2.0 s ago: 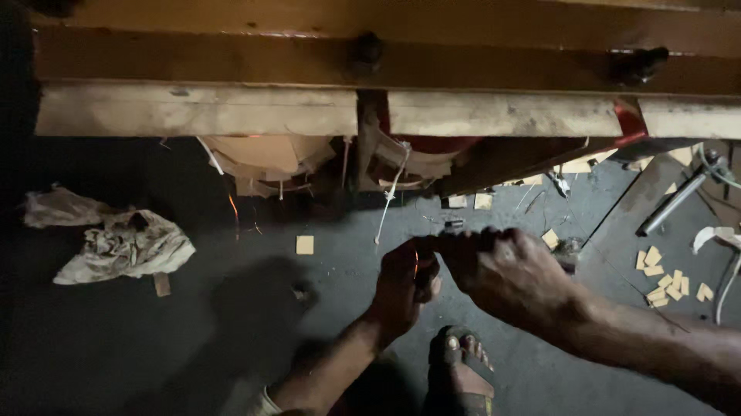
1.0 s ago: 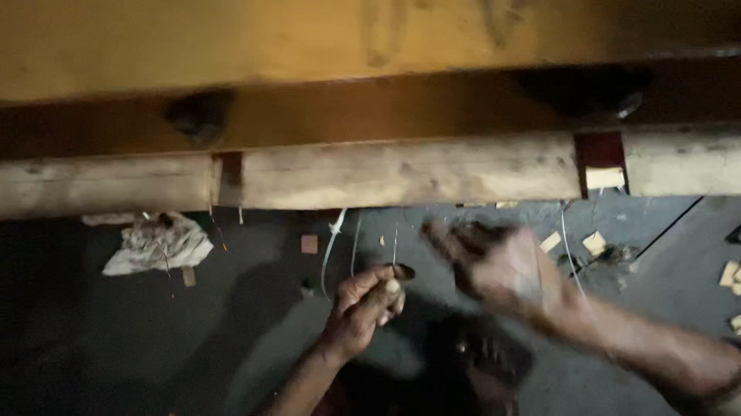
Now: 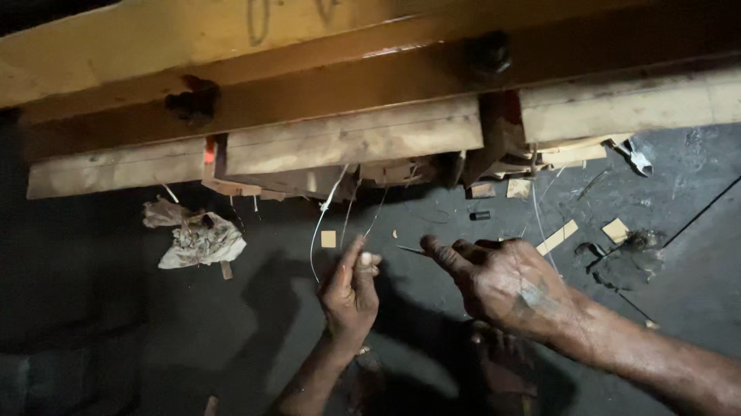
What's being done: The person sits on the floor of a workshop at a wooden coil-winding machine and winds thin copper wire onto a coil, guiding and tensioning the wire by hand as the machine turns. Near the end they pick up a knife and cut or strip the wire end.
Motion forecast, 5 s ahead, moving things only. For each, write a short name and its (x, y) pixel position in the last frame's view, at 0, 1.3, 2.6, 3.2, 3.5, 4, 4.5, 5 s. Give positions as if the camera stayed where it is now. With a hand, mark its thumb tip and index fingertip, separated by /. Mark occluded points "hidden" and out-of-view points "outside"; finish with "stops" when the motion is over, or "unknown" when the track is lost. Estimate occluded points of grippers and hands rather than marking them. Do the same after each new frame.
small steel knife: (419, 252) (414, 247) (397, 266) (413, 250) (415, 248) hidden hidden hidden
thin scraped coil lead wire: (377, 211) (405, 207) (385, 217) (396, 211) (397, 212) (394, 219) (389, 210) (387, 210)
left hand: (367, 259)/(366, 240) (387, 262)/(401, 256) (380, 267)/(385, 262) (381, 254)/(385, 253) (379, 265)/(386, 258) (380, 262)/(388, 256) (379, 263)/(387, 258) (377, 267)/(385, 263)
right hand: (473, 284)/(423, 236) (479, 268)/(448, 237) (466, 286)/(400, 251) (462, 249)/(416, 226) (475, 243)/(452, 228) (458, 240)/(417, 207) (447, 251)/(399, 219) (450, 264)/(399, 232)

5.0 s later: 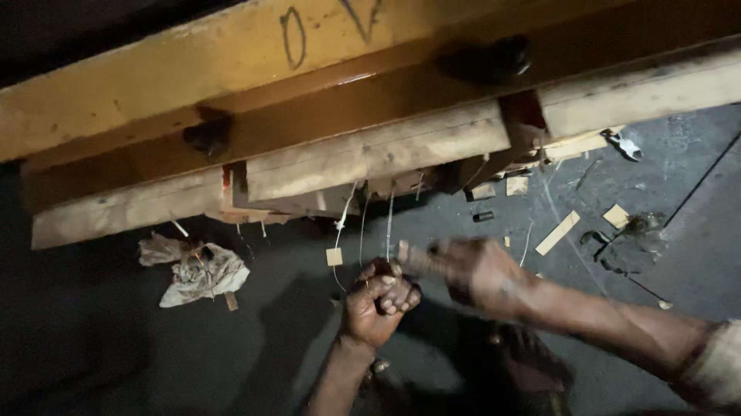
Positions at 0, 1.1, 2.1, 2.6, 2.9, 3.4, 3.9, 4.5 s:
small steel knife: hidden (404, 264) (401, 267) (400, 268) (403, 263) (424, 209) (414, 237) (396, 260)
left hand: (388, 280)/(395, 275) (387, 281)/(394, 275) (381, 269)/(380, 274) (385, 265)/(393, 255) (388, 276)/(397, 265) (391, 285)/(399, 279) (377, 247)/(381, 233) (380, 272)/(390, 263)
right hand: (460, 268)/(406, 242) (484, 277)/(420, 233) (475, 241)/(423, 221) (452, 257)/(404, 231) (460, 250)/(404, 229) (464, 248)/(430, 214) (477, 270)/(421, 231) (461, 261)/(403, 237)

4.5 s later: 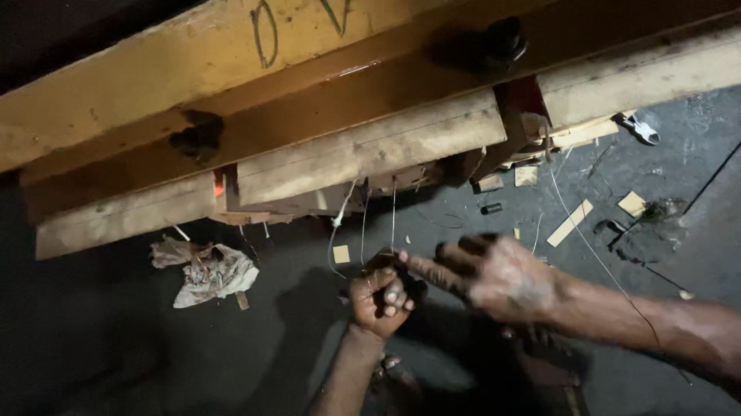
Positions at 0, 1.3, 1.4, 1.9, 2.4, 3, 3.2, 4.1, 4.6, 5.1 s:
small steel knife: (403, 257) (410, 245) (411, 242) (414, 199) (419, 271) (404, 265) (403, 264) (394, 260) (404, 249) (397, 261)
thin scraped coil lead wire: (394, 217) (374, 219) (373, 209) (392, 221) (396, 222) (386, 220) (386, 212) (390, 221) (375, 224) (389, 219)
left hand: (387, 269)/(397, 260) (369, 262)/(364, 249) (371, 250)/(369, 234) (386, 263)/(392, 257) (386, 277)/(395, 274) (380, 273)/(380, 257) (382, 258)/(384, 240) (385, 272)/(394, 264) (374, 271)/(373, 258) (379, 260)/(384, 262)
right hand: (469, 255)/(408, 233) (492, 274)/(419, 235) (492, 263)/(419, 228) (462, 234)/(419, 211) (530, 260)/(471, 250) (494, 304)/(425, 258) (487, 258)/(418, 233) (460, 275)/(409, 239) (502, 235)/(447, 233) (459, 247)/(399, 241)

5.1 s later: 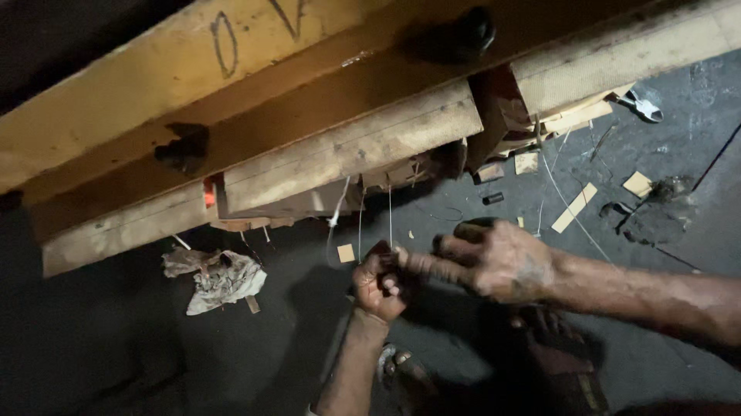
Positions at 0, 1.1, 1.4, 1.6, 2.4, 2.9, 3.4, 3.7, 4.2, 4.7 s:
small steel knife: (401, 257) hidden hidden (427, 300) (461, 292) (465, 241) (483, 241) (483, 228) (483, 204) (483, 179)
thin scraped coil lead wire: (390, 215) (389, 215) (390, 222) (392, 227) (423, 197) (436, 177) (443, 170) (438, 182) (428, 205) (415, 233)
left hand: (384, 257)/(389, 259) (388, 272)/(394, 274) (386, 284)/(398, 281) (384, 278)/(405, 261) (419, 243)/(432, 240) (460, 303)/(469, 287) (446, 177)/(463, 183) (443, 164)/(454, 173) (435, 186)/(437, 198) (428, 290)/(443, 291)
right hand: (462, 239)/(401, 237) (466, 253)/(412, 224) (485, 274)/(423, 239) (513, 322)/(437, 284) (509, 314)/(467, 280) (460, 240)/(458, 243) (480, 261)/(481, 260) (458, 273)/(465, 254) (481, 267)/(472, 248) (500, 206)/(470, 179)

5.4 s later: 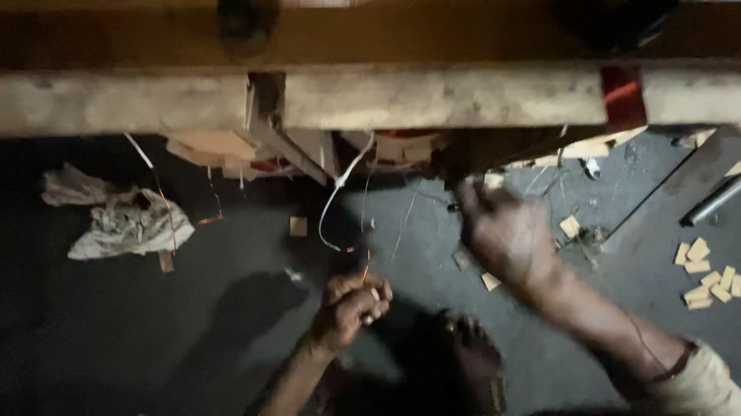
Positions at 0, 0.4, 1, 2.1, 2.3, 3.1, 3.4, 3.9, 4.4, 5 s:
small steel knife: (460, 194) hidden hidden hidden (422, 184) hidden hidden hidden (397, 213) hidden
thin scraped coil lead wire: (404, 224) (402, 202) (398, 212) (396, 223) (395, 224) (395, 203) (391, 211) (397, 206) (367, 198) (398, 206)
left hand: (371, 293)/(379, 300) (354, 291)/(364, 293) (345, 293)/(355, 298) (358, 280)/(370, 285) (360, 280)/(371, 284) (342, 282)/(354, 284) (338, 288)/(352, 289) (342, 290)/(351, 288) (320, 269)/(327, 263) (352, 281)/(366, 282)
right hand: (473, 232)/(451, 192) (445, 254)/(414, 217) (426, 233)/(407, 203) (446, 255)/(397, 230) (460, 233)/(425, 197) (422, 247)/(387, 220) (419, 246)/(396, 202) (410, 255)/(386, 224) (435, 262)/(405, 223) (428, 265)/(384, 240)

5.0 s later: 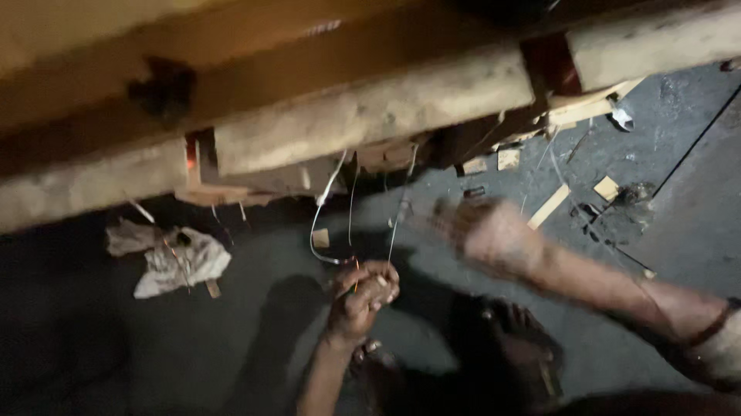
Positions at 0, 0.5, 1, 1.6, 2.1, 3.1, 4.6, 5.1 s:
small steel knife: hidden hidden hidden (382, 277) (397, 243) (428, 175) hidden (402, 230)
thin scraped coil lead wire: (399, 208) (408, 188) (395, 203) (391, 213) (388, 215) (396, 220) (384, 214) (348, 175)
left hand: (380, 284)/(394, 283) (373, 284)/(392, 272) (368, 280)/(380, 278) (370, 287)/(378, 276) (367, 300)/(378, 295) (377, 284)/(391, 281) (365, 299)/(374, 294) (336, 239)/(339, 228)
right hand: (453, 257)/(402, 240) (447, 243)/(442, 219) (444, 262)/(410, 245) (447, 262)/(397, 245) (447, 238)/(411, 210) (457, 231)/(424, 194) (441, 240)/(397, 214) (466, 259)/(414, 225)

